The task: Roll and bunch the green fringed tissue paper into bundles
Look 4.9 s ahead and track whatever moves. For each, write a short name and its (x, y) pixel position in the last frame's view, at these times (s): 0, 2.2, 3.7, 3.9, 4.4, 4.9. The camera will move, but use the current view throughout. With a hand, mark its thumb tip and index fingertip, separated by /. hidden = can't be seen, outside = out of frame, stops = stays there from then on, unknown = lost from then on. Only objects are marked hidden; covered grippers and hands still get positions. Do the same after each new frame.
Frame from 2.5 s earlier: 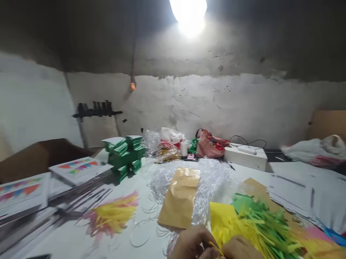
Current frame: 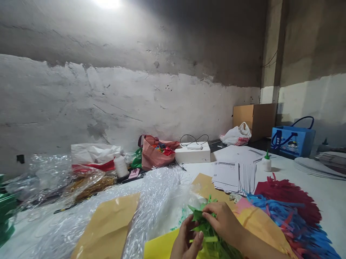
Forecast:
green fringed tissue sheet: (204, 222) (201, 244) (198, 238) (199, 239) (196, 239) (197, 237)
right hand: (204, 213)/(202, 219) outside/(200, 258) outside outside outside (203, 251)/outside

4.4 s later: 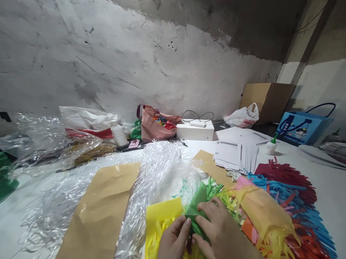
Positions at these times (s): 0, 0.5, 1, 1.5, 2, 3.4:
right hand: (197, 227)/(197, 227) (203, 219)/(199, 228) (198, 218)/(199, 228) (198, 229)/(197, 228) (199, 229)/(198, 229) (202, 229)/(200, 233)

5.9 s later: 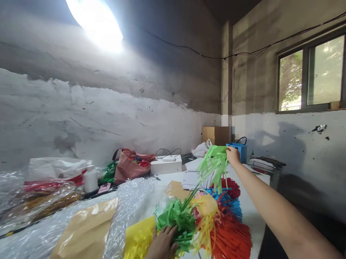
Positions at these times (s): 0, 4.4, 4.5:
green fringed tissue sheet: (215, 163) outside outside
right hand: (222, 147)/(225, 145) outside outside

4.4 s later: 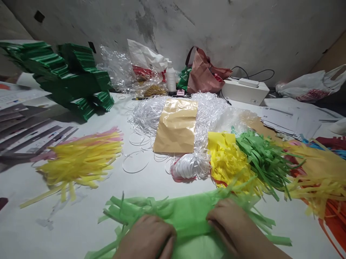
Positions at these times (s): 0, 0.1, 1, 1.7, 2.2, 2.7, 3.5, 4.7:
green fringed tissue sheet: (189, 216) (188, 214) (188, 210) (196, 205) (190, 207) (187, 211) (189, 204) (188, 205)
right hand: (213, 218)/(209, 227) (210, 210)/(209, 220) (200, 216)/(207, 222) (205, 210)/(207, 219) (206, 206)/(206, 214) (205, 207)/(204, 215) (204, 197)/(205, 203) (197, 206)/(201, 216)

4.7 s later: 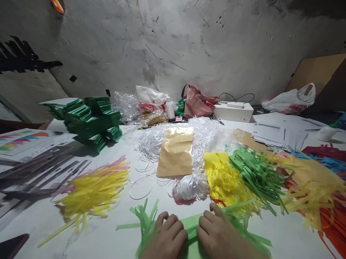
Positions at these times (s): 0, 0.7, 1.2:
left hand: (180, 230)/(183, 241) (173, 228)/(180, 230) (181, 230)/(185, 236)
right hand: (200, 227)/(205, 238) (205, 215)/(206, 215) (194, 226)/(199, 232)

